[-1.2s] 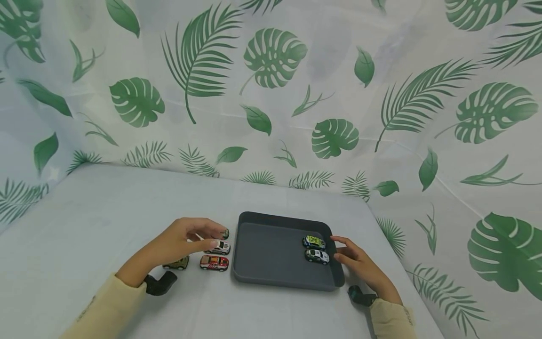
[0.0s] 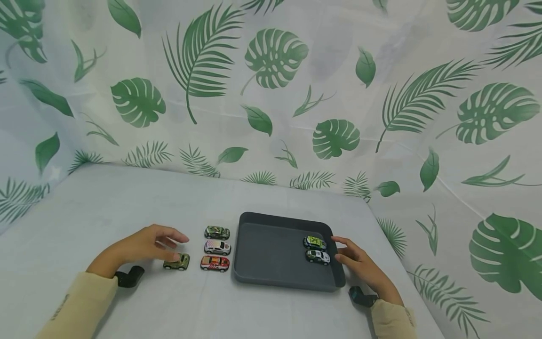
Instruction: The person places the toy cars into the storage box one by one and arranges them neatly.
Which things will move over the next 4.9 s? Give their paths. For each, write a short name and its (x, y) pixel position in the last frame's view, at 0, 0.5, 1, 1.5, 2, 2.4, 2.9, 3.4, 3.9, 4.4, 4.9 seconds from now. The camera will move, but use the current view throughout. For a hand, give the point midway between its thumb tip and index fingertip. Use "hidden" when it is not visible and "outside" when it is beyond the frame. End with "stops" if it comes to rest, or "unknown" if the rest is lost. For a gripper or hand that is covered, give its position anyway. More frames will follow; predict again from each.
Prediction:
olive green toy car: (176, 262) (176, 262) (178, 260) (177, 259) (178, 253) (185, 242) (202, 237) (224, 237) (242, 243) (261, 250) (280, 253)
left hand: (192, 249) (191, 258) (190, 261) (189, 261) (193, 256) (201, 243) (218, 237) (240, 239) (257, 244) (277, 251) (295, 255)

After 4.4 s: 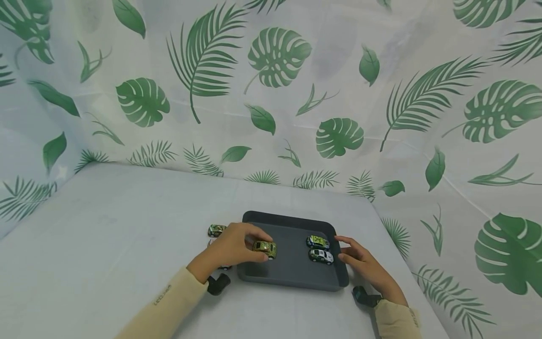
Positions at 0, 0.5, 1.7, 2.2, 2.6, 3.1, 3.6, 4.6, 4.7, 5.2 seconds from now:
olive green toy car: (264, 249) (283, 253) (312, 265) (319, 267) (322, 268) (324, 269) stops
left hand: (279, 250) (298, 254) (328, 267) (336, 268) (338, 268) (339, 269) (339, 268) (338, 271) (337, 270) (332, 267)

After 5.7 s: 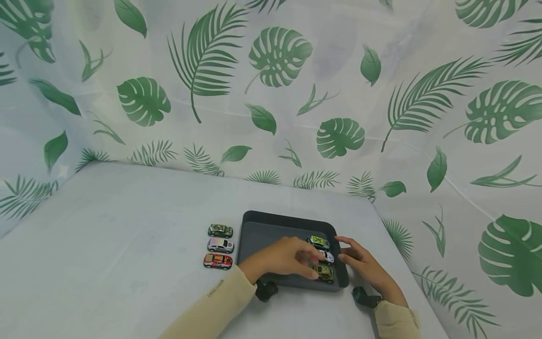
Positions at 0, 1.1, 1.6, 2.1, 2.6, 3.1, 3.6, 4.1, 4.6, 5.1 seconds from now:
left hand: (329, 267) (290, 249) (271, 237) (252, 224) (237, 215) (230, 217) (229, 226) (228, 230) (227, 227) (229, 220)

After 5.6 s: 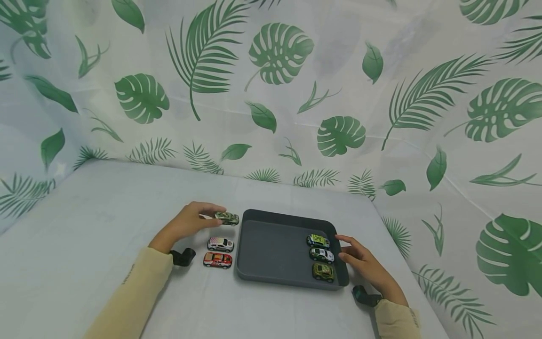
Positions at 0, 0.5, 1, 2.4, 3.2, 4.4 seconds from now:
green camouflage toy car: (226, 218) (238, 219) (250, 217) (284, 215) (290, 227) (293, 237)
left hand: (234, 216) (245, 216) (257, 214) (291, 213) (298, 226) (301, 237)

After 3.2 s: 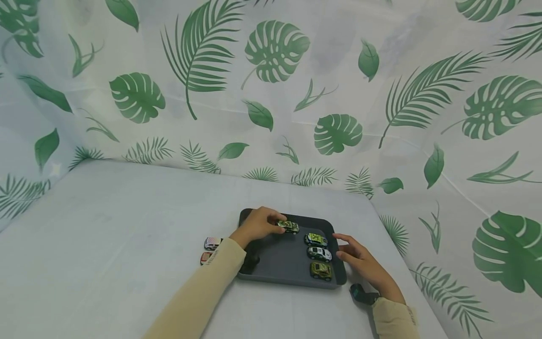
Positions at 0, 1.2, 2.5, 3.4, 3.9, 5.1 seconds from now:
green camouflage toy car: (287, 226) (291, 236) stops
left hand: (295, 225) (299, 235) (297, 228) (281, 235) (260, 232) (234, 230)

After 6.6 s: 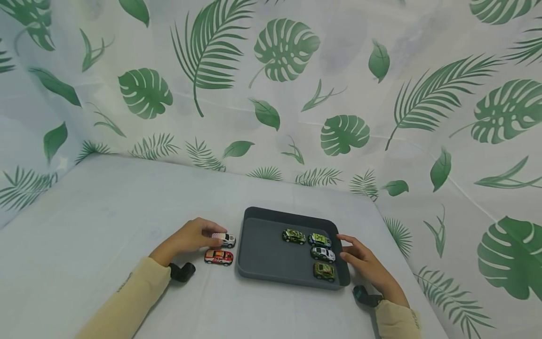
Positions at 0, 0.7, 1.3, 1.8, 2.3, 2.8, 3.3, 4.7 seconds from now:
white and pink toy car: (223, 240) (222, 233) (229, 227) (243, 227) (255, 230) (269, 234) (282, 238) (302, 247)
left hand: (234, 239) (235, 230) (241, 224) (254, 225) (267, 227) (281, 232) (294, 237) (313, 244)

